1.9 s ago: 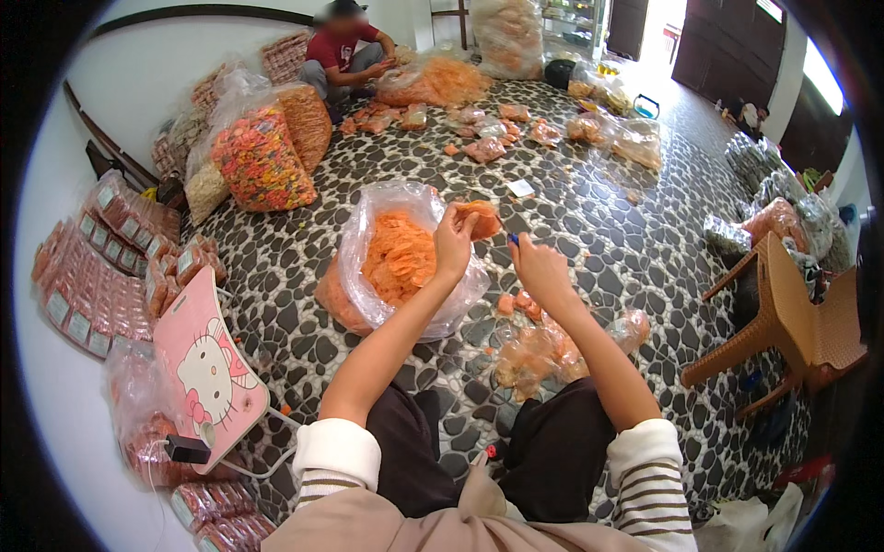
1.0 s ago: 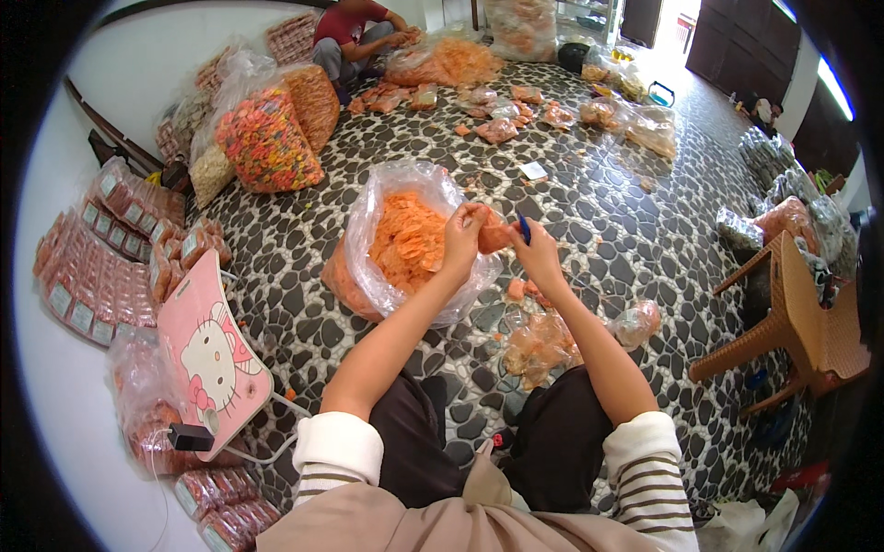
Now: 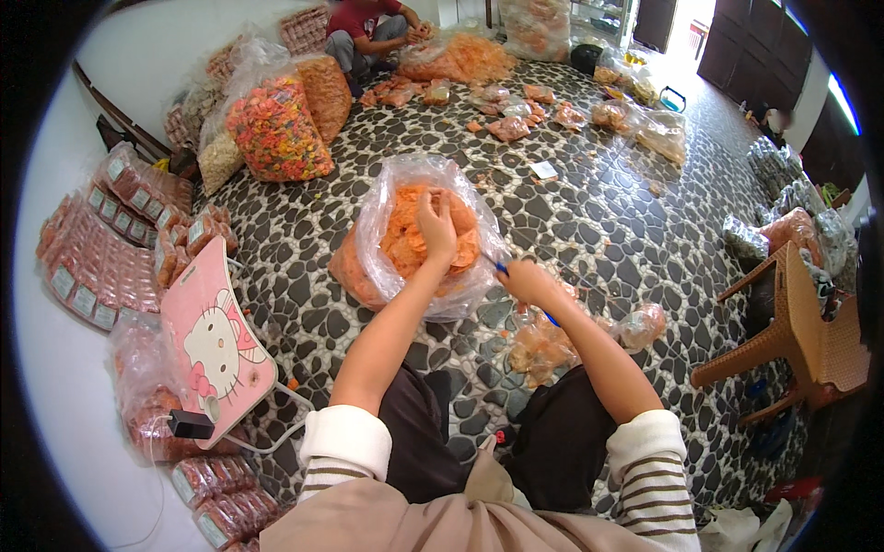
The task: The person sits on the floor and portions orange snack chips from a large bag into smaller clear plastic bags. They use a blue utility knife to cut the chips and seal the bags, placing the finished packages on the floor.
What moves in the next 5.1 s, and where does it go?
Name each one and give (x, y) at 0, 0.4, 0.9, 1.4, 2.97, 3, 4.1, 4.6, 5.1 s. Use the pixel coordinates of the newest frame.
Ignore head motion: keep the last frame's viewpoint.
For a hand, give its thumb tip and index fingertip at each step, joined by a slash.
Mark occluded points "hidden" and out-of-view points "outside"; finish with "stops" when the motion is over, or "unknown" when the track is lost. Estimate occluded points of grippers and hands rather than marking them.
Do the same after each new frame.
blue utility knife: (506, 272) (522, 233) (535, 224) (536, 224) (517, 229) (515, 228) (477, 208) stops
small packet of orange chips: (457, 215) (482, 237) (498, 228) (510, 232) (484, 230) (484, 230) (437, 211) stops
left hand: (452, 192)/(447, 197) (485, 210)/(485, 215) (507, 223)/(497, 209) (517, 231)/(516, 214) (493, 226)/(479, 215) (494, 230)/(479, 217) (432, 201)/(416, 193) (439, 203)/(409, 200) (441, 206)/(412, 200)
right hand: (495, 274)/(511, 288) (496, 233)/(501, 235) (513, 225)/(517, 228) (518, 218)/(524, 222) (502, 229)/(514, 222) (502, 230)/(514, 223) (454, 209)/(461, 217) (464, 217)/(467, 218) (453, 214)/(463, 216)

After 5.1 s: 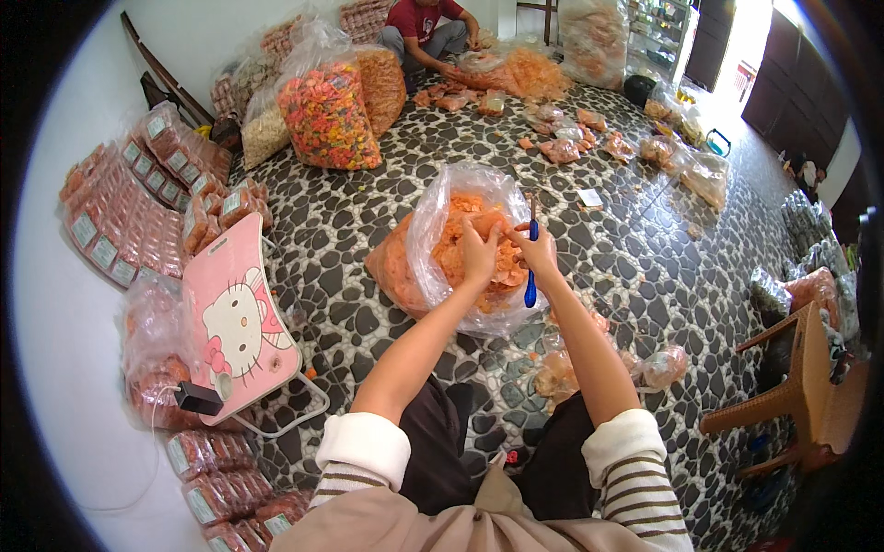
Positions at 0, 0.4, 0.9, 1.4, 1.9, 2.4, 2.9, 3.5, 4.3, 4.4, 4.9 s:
blue utility knife: (533, 235) (536, 234) (529, 233) (535, 226) (526, 230) (539, 228) (528, 230) (534, 221) (632, 311) (624, 326) (610, 333)
small packet of orange chips: (495, 226) (502, 238) (504, 240) (501, 235) (495, 229) (496, 229) (496, 234) (493, 224) (608, 318) (607, 341) hidden
left hand: (499, 222)/(469, 210) (492, 223)/(477, 219) (495, 220)/(486, 211) (501, 243)/(502, 235) (496, 242)/(495, 219) (490, 231)/(487, 221) (490, 231)/(488, 227) (480, 217)/(474, 209) (579, 306)/(577, 302) (585, 327)/(585, 322) (589, 326)/(588, 314)
right hand: (508, 231)/(517, 234) (522, 236)/(522, 238) (514, 235)/(511, 234) (511, 231)/(513, 227) (504, 234)/(507, 227) (516, 229)/(519, 229) (508, 233)/(516, 231) (512, 222)/(516, 219) (624, 315)/(625, 315) (622, 331)/(625, 330) (607, 335)/(608, 335)

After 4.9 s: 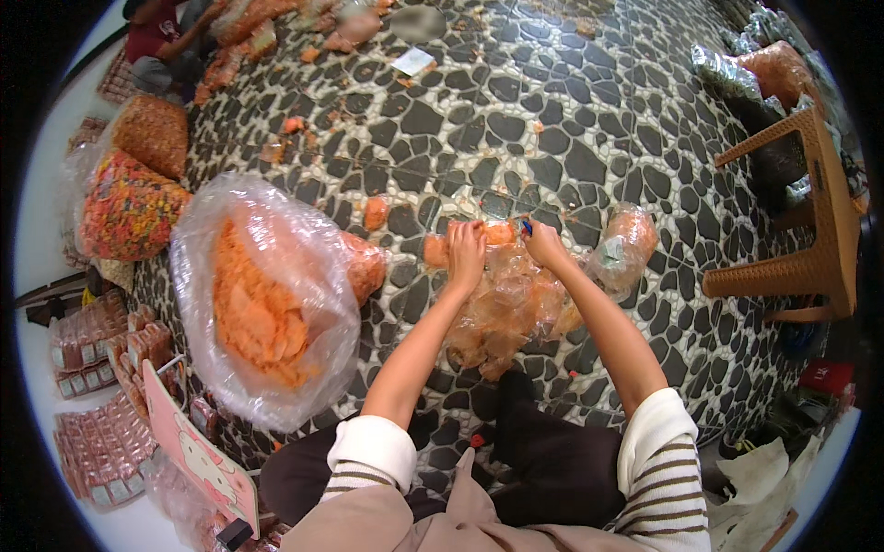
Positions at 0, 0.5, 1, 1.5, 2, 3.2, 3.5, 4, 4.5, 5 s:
blue utility knife: (528, 228) (529, 205) (301, 218) (242, 312) (290, 276) (281, 262) (299, 252) (299, 258) (278, 281) (307, 247)
small packet of orange chips: (499, 233) (496, 207) (258, 246) (227, 301) (215, 300) (269, 295) (267, 289) (267, 282) (265, 298) (278, 285)
left hand: (491, 239)/(481, 225) (497, 218)/(485, 208) (245, 233)/(256, 219) (218, 293)/(216, 281) (207, 292)/(210, 281) (296, 293)/(252, 268) (286, 298)/(246, 272) (265, 272)/(240, 262) (251, 280)/(233, 279) (251, 287)/(256, 268)
right hand: (524, 234)/(527, 229) (505, 209)/(513, 208) (275, 227)/(294, 196) (244, 324)/(257, 306) (287, 281)/(291, 258) (269, 285)/(273, 264) (280, 281)/(291, 270) (285, 281)/(297, 264) (265, 307)/(280, 287) (289, 262)/(298, 260)

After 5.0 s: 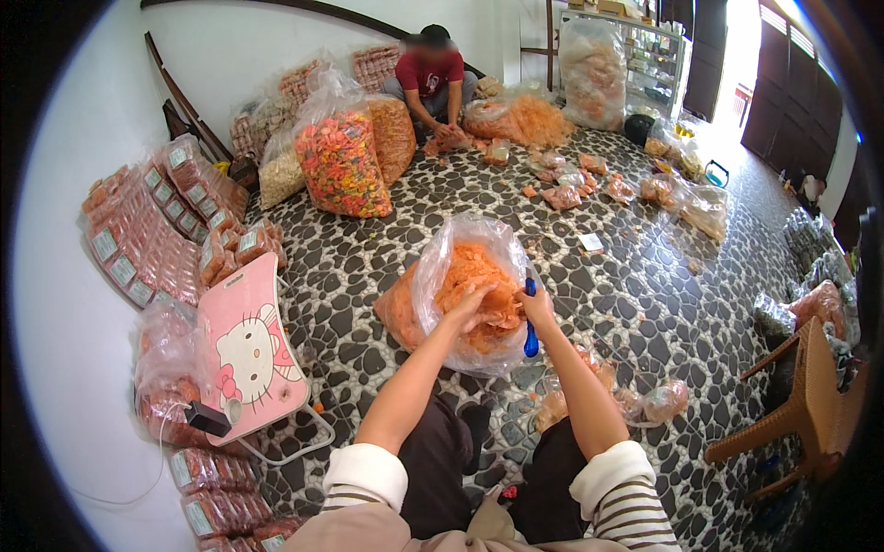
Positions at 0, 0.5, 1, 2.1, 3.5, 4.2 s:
blue utility knife: (530, 291) (518, 289) (536, 275) (535, 275) (616, 384) (551, 272)
small packet of orange chips: (501, 297) (489, 297) (496, 285) (493, 281) hidden hidden
small packet of orange chips: hidden hidden hidden hidden (578, 370) (529, 263)
left hand: (492, 284)/(488, 280) (476, 276)/(474, 277) (482, 276)/(474, 269) (477, 268)/(471, 267) (579, 374)/(572, 359) (532, 262)/(525, 257)
right hand: (515, 291)/(517, 295) (500, 289)/(509, 276) (516, 271)/(514, 274) (516, 274)/(520, 269) (613, 384)/(611, 389) (549, 280)/(560, 287)

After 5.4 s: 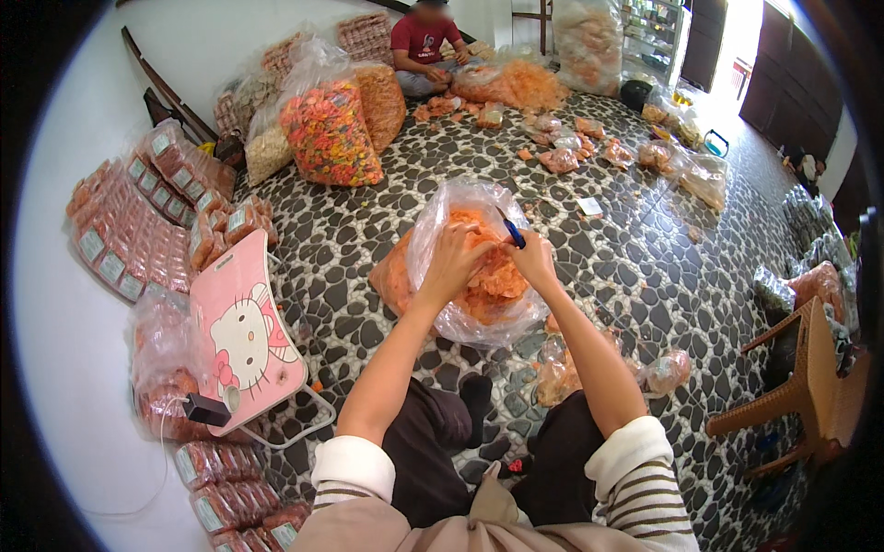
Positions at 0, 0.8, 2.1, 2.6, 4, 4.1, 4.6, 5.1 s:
blue utility knife: (517, 236) (506, 246) (521, 237) (513, 233) (617, 352) (607, 350) (627, 280) (536, 263)
small packet of orange chips: (492, 251) (491, 259) (482, 241) (480, 248) (602, 346) hidden hidden hidden
small packet of orange chips: (568, 319) (568, 319) (568, 319) (568, 319) (568, 319) (566, 320) (605, 272) (499, 202)
left hand: (483, 261)/(492, 246) (486, 268)/(486, 256) (469, 238)/(464, 236) (465, 232)/(459, 236) (576, 332)/(571, 318) (570, 330)/(566, 310) (604, 264)/(602, 264) (494, 196)/(497, 194)
right hand: (503, 246)/(509, 242) (503, 254)/(504, 245) (500, 245)/(504, 247) (494, 241)/(501, 244) (615, 357)/(617, 356) (606, 354)/(608, 354) (626, 287)/(631, 292) (540, 264)/(548, 265)

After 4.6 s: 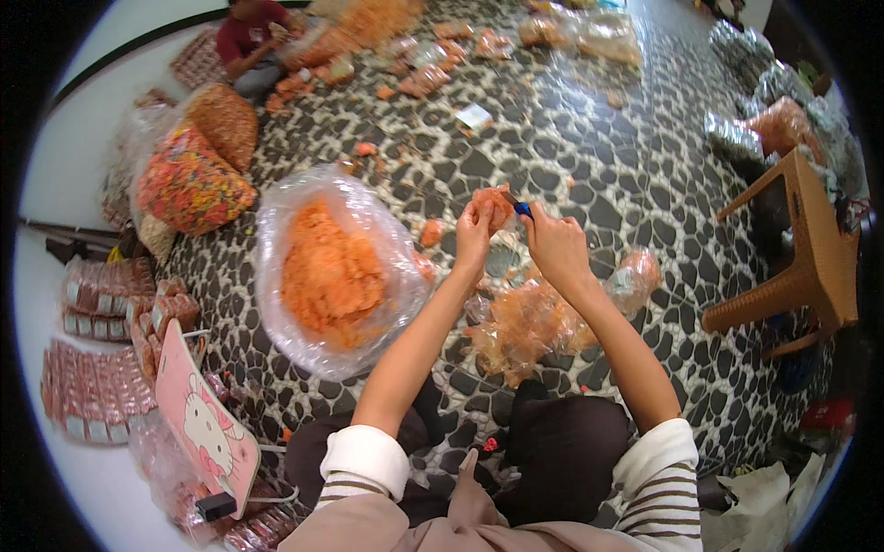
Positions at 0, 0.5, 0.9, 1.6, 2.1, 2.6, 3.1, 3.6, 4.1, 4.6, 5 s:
blue utility knife: (524, 210) (377, 255) (361, 221) (387, 210) (347, 245) (337, 229) (334, 213) (518, 198) (556, 281) (526, 228) (358, 221)
small packet of orange chips: (493, 207) (294, 212) (324, 251) (353, 255) (321, 260) (330, 264) (328, 241) (487, 214) (537, 272) hidden hidden
small packet of orange chips: (472, 277) (472, 277) (472, 277) (472, 277) (472, 277) (472, 277) (472, 277) (472, 277) (467, 276) (497, 226) (337, 234)
left hand: (486, 199)/(490, 195) (281, 211)/(292, 199) (318, 242)/(311, 227) (337, 279)/(331, 267) (308, 255)/(316, 252) (307, 256)/(319, 253) (313, 254)/(322, 260) (405, 266)/(402, 262) (487, 280)/(467, 264) (479, 212)/(484, 211) (322, 216)/(322, 215)
right hand: (524, 221)/(535, 224) (381, 255)/(393, 249) (344, 240)/(359, 228) (375, 228)/(388, 220) (329, 268)/(342, 232) (331, 243)/(339, 234) (335, 225)/(340, 215) (504, 213)/(513, 204) (555, 286)/(556, 284) (523, 236)/(529, 238) (365, 233)/(385, 224)

